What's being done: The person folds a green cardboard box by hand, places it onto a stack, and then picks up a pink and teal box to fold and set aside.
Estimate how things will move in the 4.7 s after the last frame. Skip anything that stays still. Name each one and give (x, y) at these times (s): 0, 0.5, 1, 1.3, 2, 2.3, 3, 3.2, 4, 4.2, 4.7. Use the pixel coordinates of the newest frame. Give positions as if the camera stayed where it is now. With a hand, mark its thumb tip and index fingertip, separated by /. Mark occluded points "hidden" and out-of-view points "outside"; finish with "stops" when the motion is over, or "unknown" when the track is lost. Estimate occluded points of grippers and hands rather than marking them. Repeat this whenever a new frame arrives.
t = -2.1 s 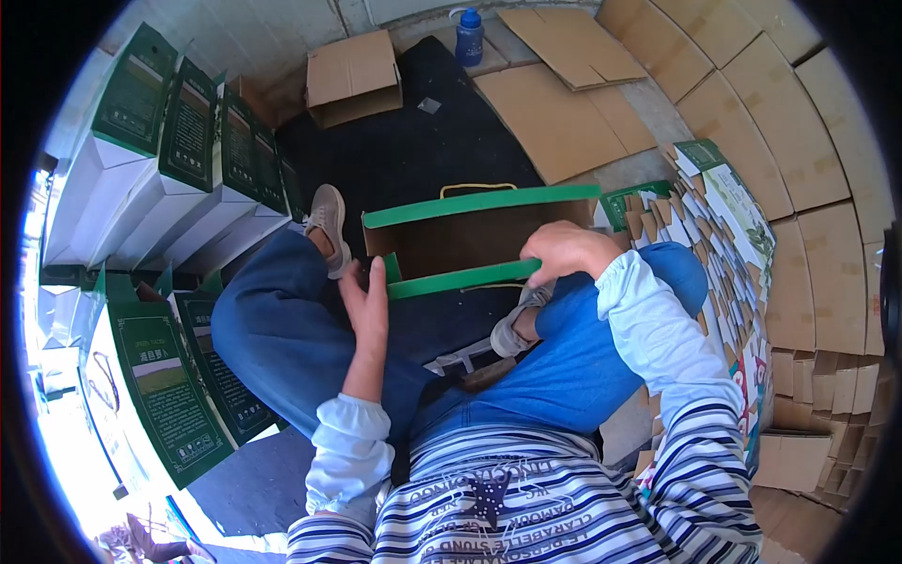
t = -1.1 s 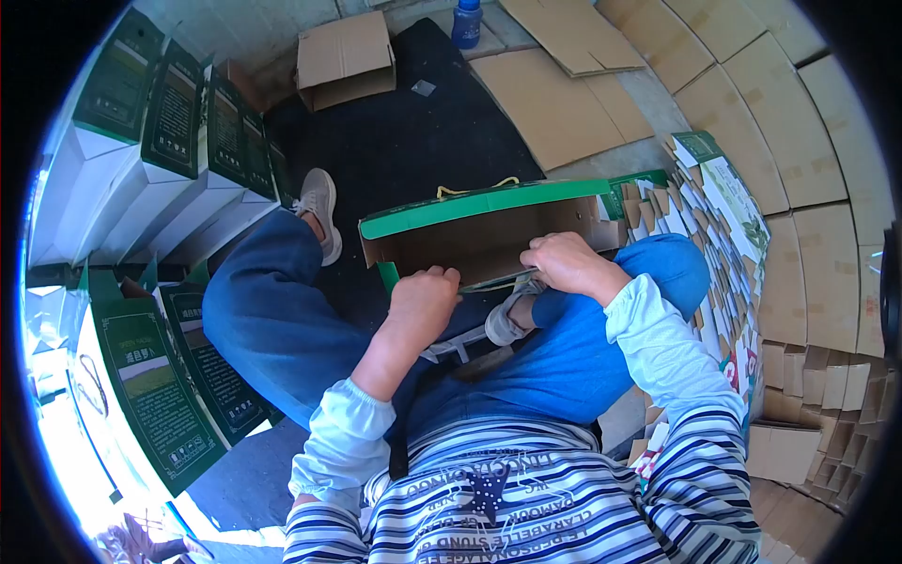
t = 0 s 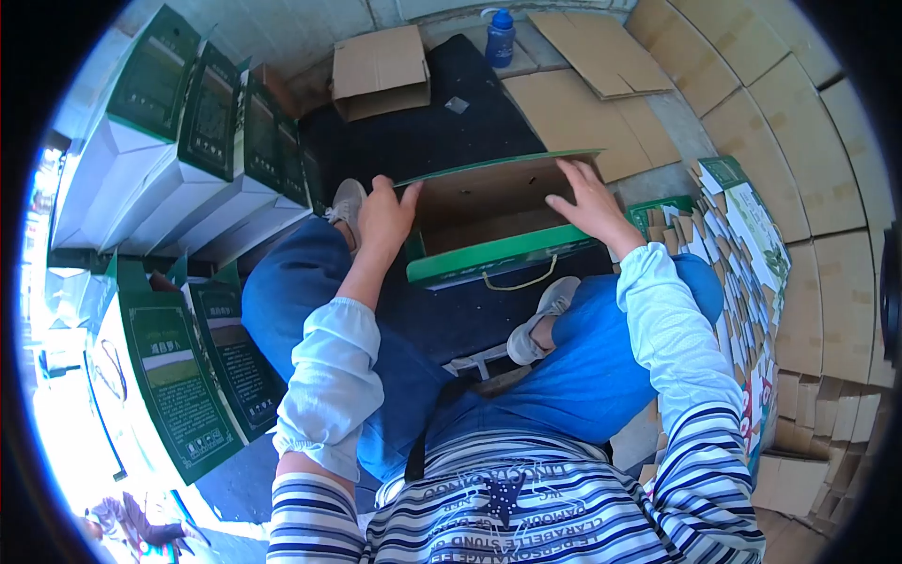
green and white cardboard gift box: (500, 221) (507, 219) (507, 222) (506, 219) (508, 225) (516, 231) (522, 233) (519, 232) (520, 227) stops
left hand: (418, 184)/(387, 186) (414, 199)/(385, 185) (416, 212)/(380, 189) (435, 230)/(385, 190) (437, 240)/(410, 200) (440, 244)/(414, 202) (448, 251)/(422, 199) (448, 250)/(422, 200) (423, 234)/(421, 217) (415, 226)/(411, 213) (456, 263)/(444, 211)
right hand: (554, 199)/(563, 159) (586, 184)/(590, 169) (599, 187)/(603, 174) (593, 199)/(601, 189) (606, 228)/(625, 234) (621, 247)/(631, 253) (612, 254)/(626, 246) (593, 243)/(616, 242) (599, 232)/(602, 222) (597, 218)/(601, 216) (596, 239)/(600, 216)

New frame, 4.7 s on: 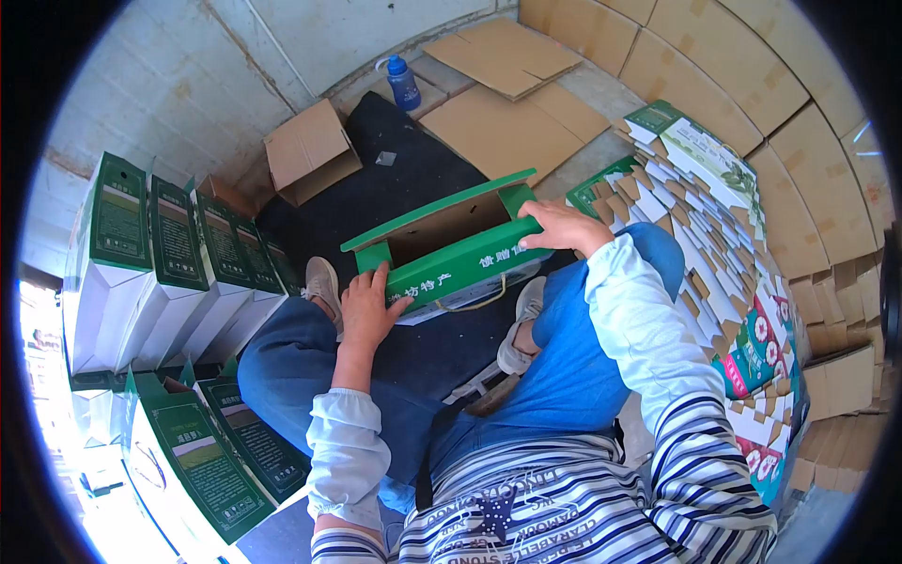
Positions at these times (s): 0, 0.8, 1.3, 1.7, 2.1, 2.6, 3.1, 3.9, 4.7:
green and white cardboard gift box: (451, 250) (449, 254) (450, 252) (451, 256) (447, 254) (450, 253) (446, 254) (356, 120) (128, 506)
left hand: (407, 303)/(382, 262) (413, 312)/(388, 271) (414, 312)/(393, 273) (412, 313)/(396, 275) (423, 315)/(395, 265) (405, 301)/(366, 274) (414, 308)/(370, 272) (279, 242)/(163, 174) unknown
right hand: (523, 236)/(522, 214) (522, 233)/(524, 215) (521, 228)/(526, 216) (519, 231)/(527, 221) (516, 227)/(530, 200) (518, 225)/(533, 203) (522, 249)/(515, 197) (537, 165)/(537, 77) (59, 421)/(105, 393)

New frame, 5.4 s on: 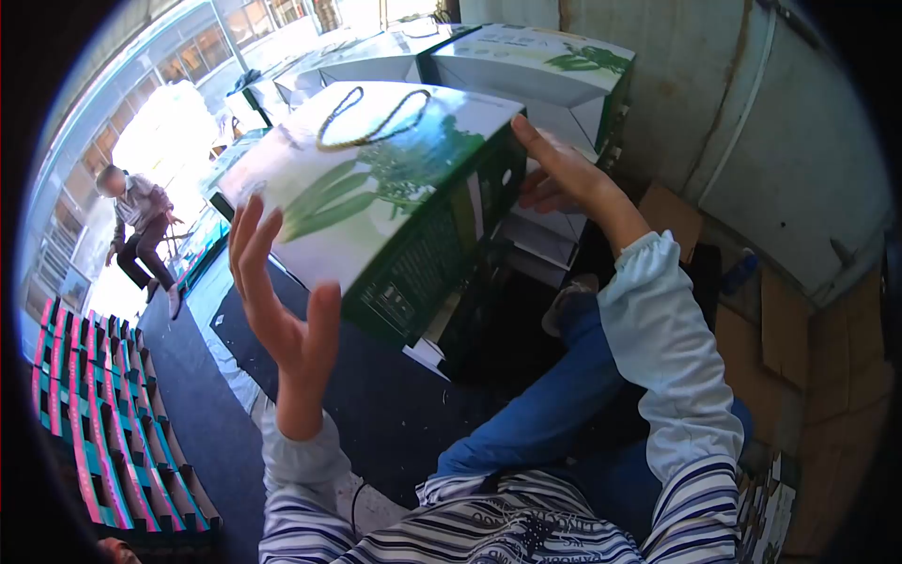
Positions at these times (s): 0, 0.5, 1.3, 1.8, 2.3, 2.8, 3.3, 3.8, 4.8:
green and white cardboard gift box: (381, 197) (335, 168) (281, 133) (596, 199) stops
left hand: (344, 270)/(286, 215) (378, 245)/(306, 208) (244, 156)/(228, 147) (385, 282)/(341, 227) (652, 356)/(661, 327) (673, 320)/(655, 322) (669, 319)/(650, 317) stops
right hand: (521, 114)/(519, 139) (473, 89)/(472, 119) (396, 234)/(402, 201) (459, 293)/(458, 247) (699, 492)/(732, 482) (700, 514)/(725, 508) (697, 519)/(723, 515) outside outside

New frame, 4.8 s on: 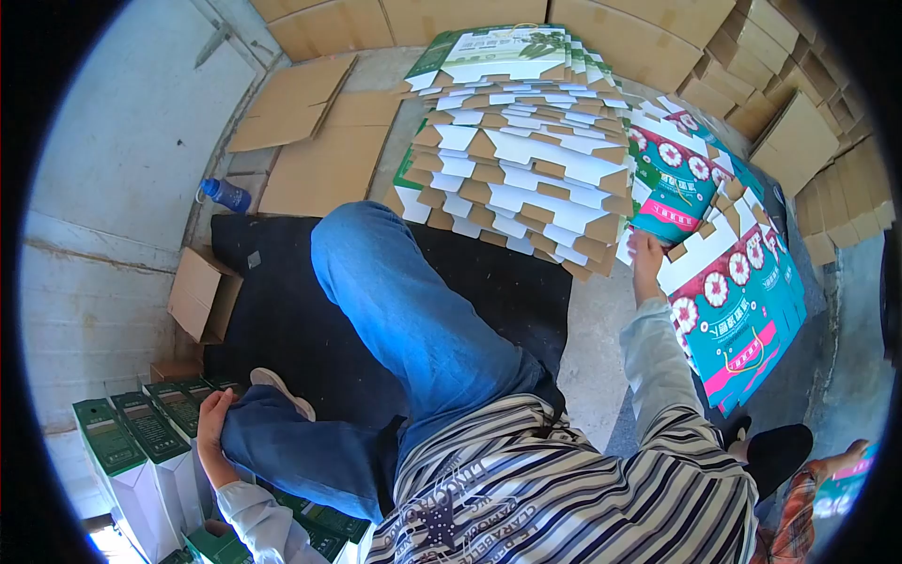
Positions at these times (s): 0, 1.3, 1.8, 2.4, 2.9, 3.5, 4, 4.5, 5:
green and white cardboard gift box: (493, 56) (488, 50) (511, 86) (424, 63) (266, 198) (289, 300) (300, 322) (290, 323) (273, 311)
left hand: (229, 390)/(235, 399) (225, 386)/(231, 396) (223, 389)/(230, 400) (213, 376)/(205, 374) (285, 357)/(238, 320) (278, 357)/(271, 355) (260, 390)/(269, 384) (264, 403)/(269, 394) (270, 395)/(267, 388)
right hand: (641, 231)/(635, 230) (558, 72)/(555, 80) (613, 124)/(602, 125) (511, 23)/(509, 20) (250, 141)/(253, 144) (231, 249)/(255, 237) (300, 247)/(301, 248) (277, 256)/(277, 259) (256, 244)/(262, 244)

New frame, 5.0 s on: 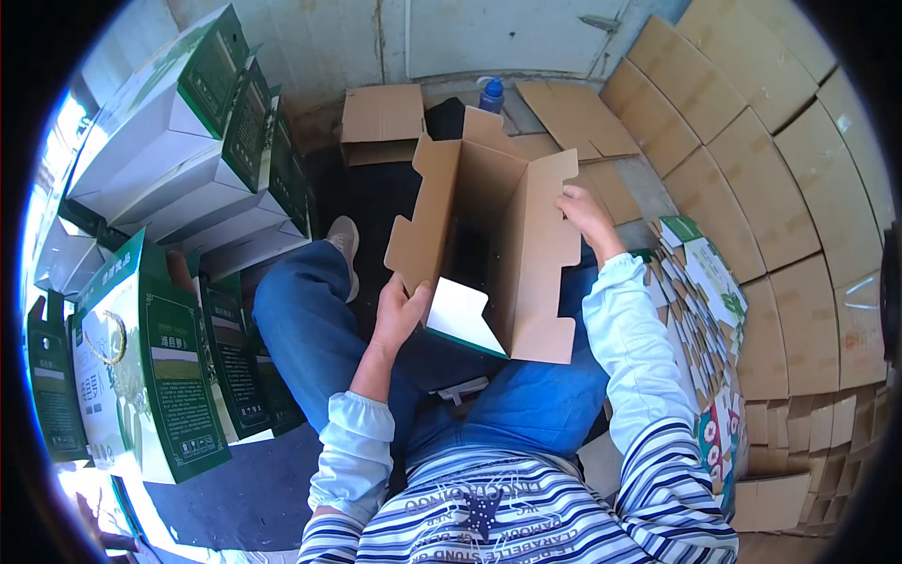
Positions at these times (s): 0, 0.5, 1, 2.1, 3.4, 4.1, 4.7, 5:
green and white cardboard gift box: (486, 237) (481, 240) (485, 278) (498, 216) (503, 235) (497, 233) (512, 231) (527, 233)
left hand: (425, 283)/(423, 273) (430, 286)/(427, 268) (418, 262)/(415, 262) (463, 195)/(420, 174) (461, 245)/(453, 191) (475, 243)/(474, 200) (492, 240)/(485, 207) (495, 266)/(494, 236)
right hand: (555, 200)/(552, 204) (536, 207)/(530, 197) (543, 200)/(533, 157) (526, 231)/(530, 244) (505, 169)/(501, 147) (510, 187)/(522, 170) (519, 289)/(531, 271) (525, 296)/(528, 270)

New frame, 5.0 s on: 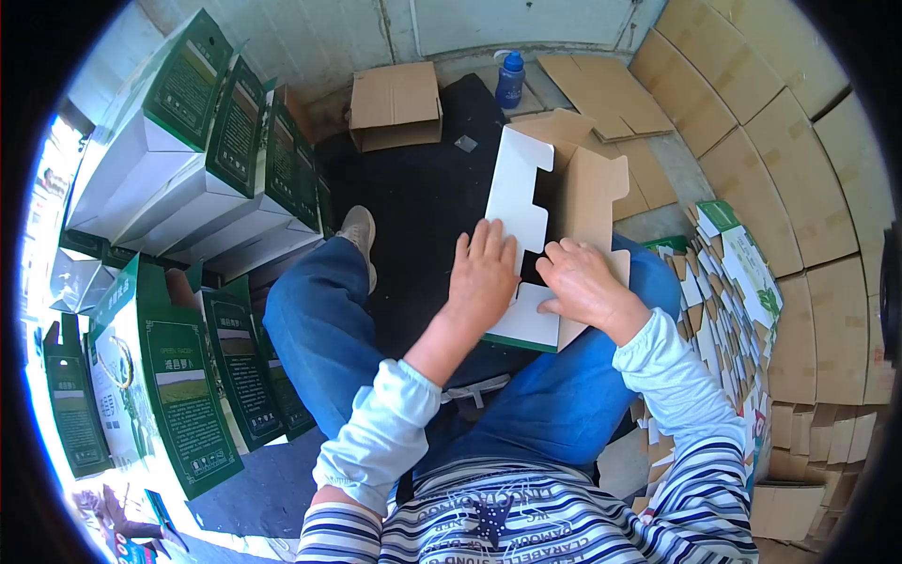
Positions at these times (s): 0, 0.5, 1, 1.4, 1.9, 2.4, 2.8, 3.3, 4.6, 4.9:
green and white cardboard gift box: (550, 233) (546, 229) (481, 236) (455, 247) (447, 242) (445, 243) (449, 247) (476, 277) (476, 267) (472, 259)
left hand: (513, 270)/(512, 236) (562, 336)/(550, 293) (428, 339)/(449, 311) (407, 325)/(406, 297) (436, 315)/(413, 276) (439, 317)/(420, 284) (391, 302)/(352, 273) (347, 282)/(388, 287) (343, 282)/(368, 271) (345, 275)/(366, 265)
right hand: (547, 304)/(550, 276) (561, 284)/(565, 269) (596, 185)/(600, 184) (550, 202)/(553, 196) (525, 247)/(510, 202) (521, 252)/(512, 218) (532, 194)/(540, 166) (559, 171)/(561, 187) (582, 186)/(567, 201) (571, 200)/(564, 201)

